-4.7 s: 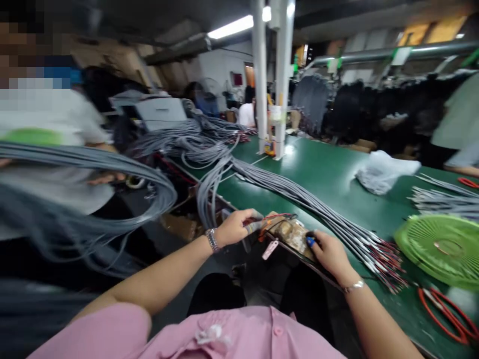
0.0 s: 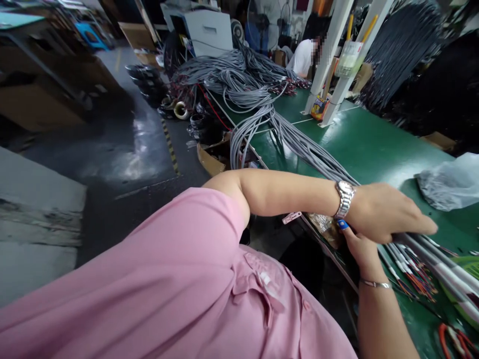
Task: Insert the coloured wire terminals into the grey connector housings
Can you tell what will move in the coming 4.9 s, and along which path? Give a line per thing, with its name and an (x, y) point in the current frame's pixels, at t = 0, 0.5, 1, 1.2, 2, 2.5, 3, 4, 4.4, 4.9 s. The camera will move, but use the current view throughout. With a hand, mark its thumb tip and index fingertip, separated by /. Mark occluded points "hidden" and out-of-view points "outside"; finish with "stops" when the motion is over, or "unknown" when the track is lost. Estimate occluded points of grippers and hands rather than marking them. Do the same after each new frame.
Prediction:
bunch of grey cables with coloured wire ends: (427, 251) (246, 169) (225, 221) (242, 220) (248, 226) (253, 228) (254, 234) (250, 222) (257, 229) (251, 222)
left hand: (394, 232)/(415, 243) (273, 186)/(272, 204) (227, 239)/(236, 248) (247, 236)/(254, 246) (255, 237)/(256, 246) (261, 242)/(267, 246) (264, 247)/(259, 256) (264, 236)/(269, 236) (269, 245)/(267, 247) (266, 232)/(262, 237)
right hand: (342, 223)/(339, 221) (343, 225)/(340, 223) (345, 223)/(344, 223) (348, 224)/(346, 222) (344, 222)/(344, 218) (343, 224)/(343, 223) (268, 245)/(267, 239) (266, 238)/(267, 237) (272, 235)/(274, 240) (268, 230)/(270, 233)

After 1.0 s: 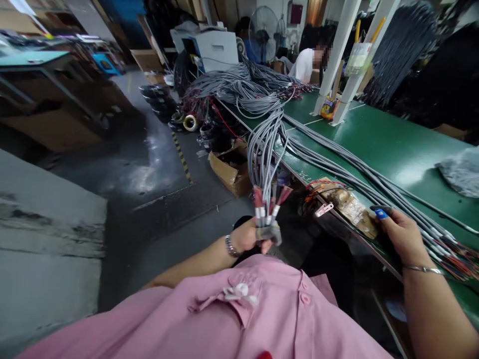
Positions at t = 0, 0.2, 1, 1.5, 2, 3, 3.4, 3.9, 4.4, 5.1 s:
bunch of grey cables with coloured wire ends: (265, 214) (277, 215) (280, 222) (287, 223) (288, 229) (284, 217) (291, 223) (284, 217) (286, 221) (295, 233)
left hand: (272, 230)/(277, 241) (286, 229)/(290, 240) (290, 231)/(290, 241) (299, 234)/(301, 240) (301, 240)/(294, 251) (301, 228)/(303, 230) (307, 238)/(302, 241) (301, 225)/(295, 231) (301, 233)/(297, 240) (310, 246)/(303, 242)
right hand: (377, 213)/(375, 214) (381, 213)/(377, 212) (375, 212)/(373, 209) (374, 214)/(373, 214) (306, 237)/(302, 233) (303, 231)/(302, 231) (308, 228)/(308, 233) (303, 223)/(303, 227) (309, 227)/(309, 229) (314, 234)/(314, 234)

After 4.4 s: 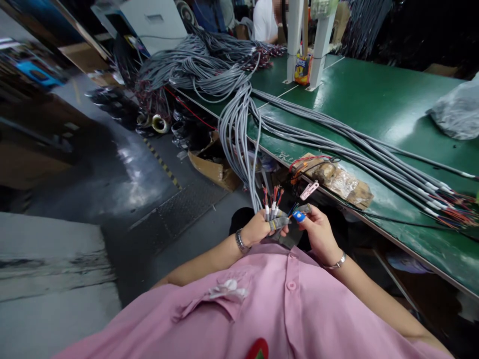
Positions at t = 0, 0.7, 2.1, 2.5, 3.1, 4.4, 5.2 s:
bunch of grey cables with coloured wire ends: (272, 212) (283, 222) hidden (290, 225) (291, 225) (293, 234) (292, 227)
red-handled scissors: outside outside outside outside hidden (319, 261) (312, 254)
left hand: (289, 221)/(287, 229) (300, 233)/(294, 229) unknown
right hand: (296, 214)/(297, 215) (303, 219)/(304, 218) (430, 243)/(421, 237) outside unknown

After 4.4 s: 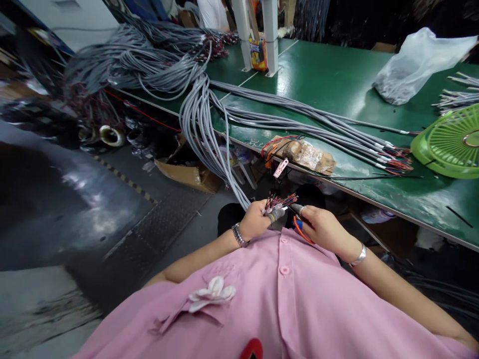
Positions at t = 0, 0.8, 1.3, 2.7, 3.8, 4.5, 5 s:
bunch of grey cables with coloured wire ends: (274, 209) (273, 204) (274, 208) (244, 190) (259, 197) (246, 187) (254, 193)
left hand: (285, 213)/(279, 214) (285, 210)/(278, 212) (286, 212)/(277, 214) (262, 192)/(265, 195) (275, 204)/(273, 207) (266, 187)/(265, 195) (272, 197)/(269, 203)
right hand: (300, 221)/(301, 225) (294, 219)/(296, 221) (293, 218)/(297, 220) (320, 204)/(321, 204) (269, 195)/(273, 197) (269, 196)/(269, 201) (266, 190)/(269, 193)

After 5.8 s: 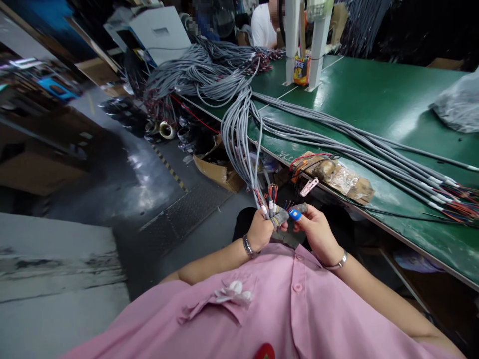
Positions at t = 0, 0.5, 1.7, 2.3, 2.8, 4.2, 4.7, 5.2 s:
bunch of grey cables with coloured wire ends: (269, 209) (269, 207) (279, 198) (284, 194) (281, 197) (278, 198) stops
left hand: (288, 213)/(287, 220) (290, 211)/(286, 219) (295, 206)/(291, 214) (297, 205)/(294, 211) (297, 209)/(293, 215) (296, 206)/(293, 212) (299, 200)/(295, 207) (296, 203)/(292, 210)
right hand: (292, 213)/(293, 214) (293, 213)/(295, 215) (319, 184)/(305, 192) (316, 182)/(308, 186) (325, 182)/(308, 191) (322, 181)/(306, 187) (319, 181)/(304, 187) (325, 181)/(306, 187)

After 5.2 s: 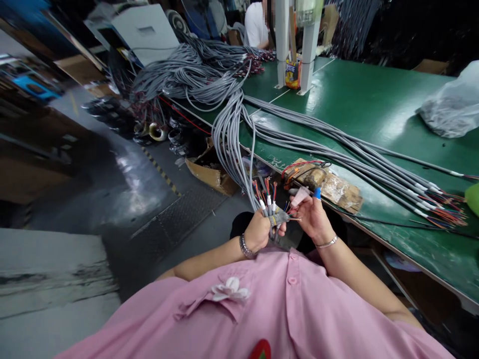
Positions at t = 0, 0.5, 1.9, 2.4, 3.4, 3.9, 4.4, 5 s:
bunch of grey cables with coloured wire ends: (268, 207) (268, 206) (265, 206) (267, 206) (263, 207) (266, 207) (261, 212) (278, 222)
left hand: (287, 214)/(284, 220) (287, 211)/(285, 217) (284, 210)/(283, 215) (285, 210)/(284, 216) (283, 210)/(282, 213) (285, 210)/(284, 216) (281, 214)/(279, 220) (293, 237)/(288, 235)
right hand: (316, 190)/(297, 196) (308, 194)/(302, 201) (308, 193)/(300, 197) (310, 189)/(299, 196) (310, 193)/(300, 197) (309, 188)/(301, 193) (309, 199)/(295, 205) (283, 225)/(283, 224)

